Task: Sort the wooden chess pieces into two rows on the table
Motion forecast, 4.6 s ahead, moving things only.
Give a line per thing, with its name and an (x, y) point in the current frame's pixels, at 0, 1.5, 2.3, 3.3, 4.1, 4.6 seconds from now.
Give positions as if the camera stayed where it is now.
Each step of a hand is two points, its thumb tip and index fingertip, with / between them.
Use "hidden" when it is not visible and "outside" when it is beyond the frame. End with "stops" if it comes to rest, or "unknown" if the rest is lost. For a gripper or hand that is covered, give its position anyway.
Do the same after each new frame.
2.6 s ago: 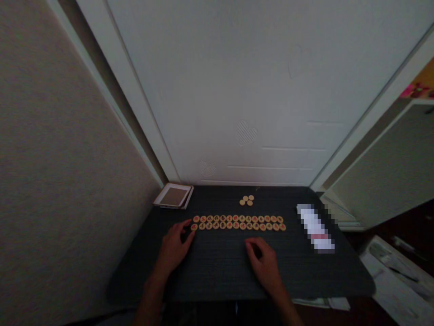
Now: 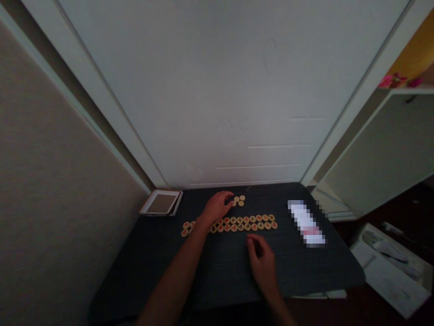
round wooden chess piece with dark character: (233, 204) (234, 245) stops
left hand: (232, 203)/(234, 196) (236, 249)/(237, 241) (236, 251)/(238, 240) (237, 251)/(237, 242) (237, 247)/(238, 248) (235, 246)/(240, 244)
right hand: (251, 242)/(247, 238) (240, 249)/(238, 248) (240, 250)/(237, 243) (239, 251)/(235, 241) stops

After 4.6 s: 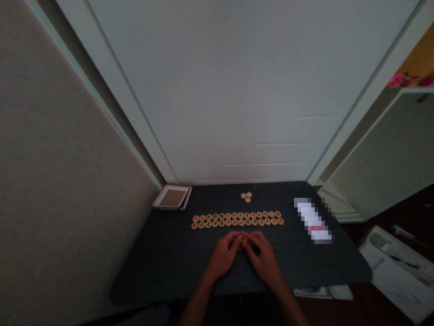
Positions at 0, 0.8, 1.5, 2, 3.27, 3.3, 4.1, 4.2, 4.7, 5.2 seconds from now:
round wooden chess piece with dark character: (243, 236) (243, 238) (243, 239) (238, 235) (237, 236) (236, 236) (238, 238) (237, 235) (211, 224) (188, 219)
round wooden chess piece with dark character: (249, 195) (249, 195) (249, 195) (249, 195) (248, 195) (248, 195) (243, 216) (242, 219) (238, 238) (239, 240)
left hand: (243, 238)/(247, 237) (244, 241)/(248, 238) (246, 245)/(247, 241) (238, 236)/(240, 236) (240, 238)/(241, 235) (239, 238)/(241, 234) (241, 239)/(242, 233) (239, 238)/(240, 233) (212, 227)/(212, 223) (188, 218)/(188, 217)
right hand: (245, 244)/(240, 234) (247, 242)/(242, 236) (246, 242)/(243, 237) (251, 213)/(252, 216) (249, 196)/(245, 194) (249, 196)/(245, 194) (248, 242)/(243, 241) (247, 243)/(243, 239) (240, 243)/(234, 236) (239, 243)/(235, 239)

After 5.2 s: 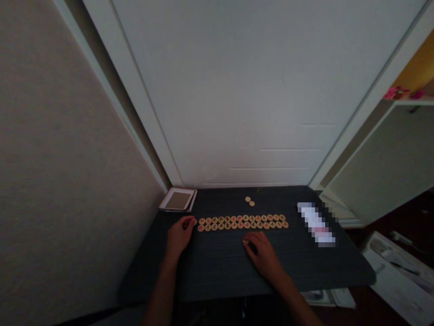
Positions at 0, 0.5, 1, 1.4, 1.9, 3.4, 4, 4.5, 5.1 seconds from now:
left hand: (194, 220)/(194, 219) (196, 219)/(194, 217) (233, 235)/(233, 231) (247, 239)/(248, 237) (246, 240)/(247, 238) (246, 239)/(248, 237) (247, 241)/(247, 236) (247, 241)/(245, 241) (246, 240)/(246, 235)
right hand: (247, 245)/(243, 241) (247, 245)/(243, 240) (252, 243)/(244, 236) (252, 243)/(245, 235) (250, 244)/(244, 236) (248, 246)/(245, 232) (249, 247)/(247, 235) (248, 248)/(244, 235) (249, 246)/(244, 232)

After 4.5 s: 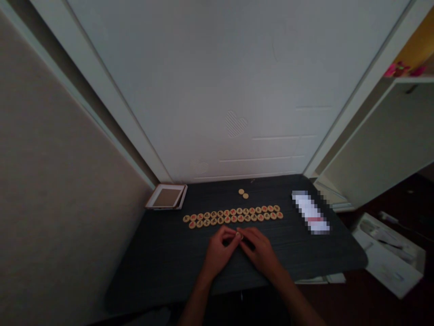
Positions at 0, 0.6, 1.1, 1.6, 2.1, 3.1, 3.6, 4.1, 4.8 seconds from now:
round wooden chess piece with dark character: (239, 235) (239, 233) (241, 234) (241, 234) (241, 234) (239, 232) (181, 223) (185, 226) (185, 226)
left hand: (240, 236)/(238, 237) (239, 236)/(239, 230) (240, 238)/(241, 232) (241, 238)/(241, 233) (242, 238)/(244, 233) (239, 236)/(239, 234) (181, 223)/(178, 222) (184, 226)/(183, 224) (180, 225)/(179, 223)
right hand: (241, 243)/(236, 231) (242, 241)/(237, 228) (245, 239)/(237, 228) (244, 239)/(238, 231) (244, 237)/(239, 233) (246, 238)/(240, 231) (253, 232)/(247, 229) (252, 232)/(247, 229) (253, 221)/(249, 217)

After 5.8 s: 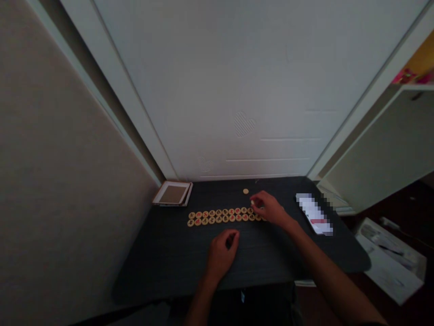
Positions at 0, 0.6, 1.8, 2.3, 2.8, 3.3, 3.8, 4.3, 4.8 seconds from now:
round wooden chess piece with red character: (252, 203) (251, 234) (248, 236) (247, 237) (242, 235) (243, 235) (239, 231) (235, 229) (187, 214)
round wooden chess piece: (245, 191) (245, 191) (245, 191) (245, 191) (245, 191) (246, 192) (246, 209) (246, 233) (247, 236)
left hand: (239, 236)/(241, 236) (249, 239)/(250, 238) (247, 238)/(248, 234) (248, 241)/(249, 232) (245, 237)/(244, 234) (243, 236)/(244, 231) (241, 235)/(241, 229) (237, 231)/(235, 227) (188, 215)/(186, 210)
right hand: (254, 206)/(250, 200) (254, 237)/(251, 233) (250, 242)/(247, 236) (250, 242)/(247, 235) (254, 237)/(249, 233) (246, 194)/(243, 187) (245, 191)/(240, 190) (248, 236)/(243, 232) (247, 238)/(243, 234)

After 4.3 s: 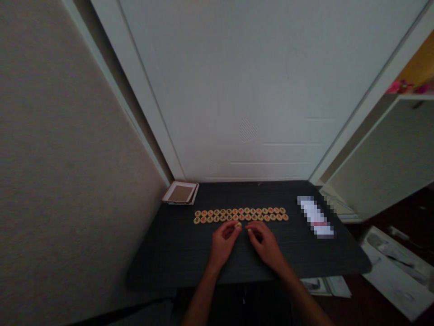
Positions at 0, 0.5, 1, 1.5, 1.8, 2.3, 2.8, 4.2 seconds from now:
round wooden chess piece with red character: (238, 225) (194, 211) stops
left hand: (240, 228)/(239, 224) (195, 211)/(193, 208) (191, 213)/(190, 212) (189, 212)/(187, 210) (229, 224)/(230, 222) (248, 235)/(246, 231) stops

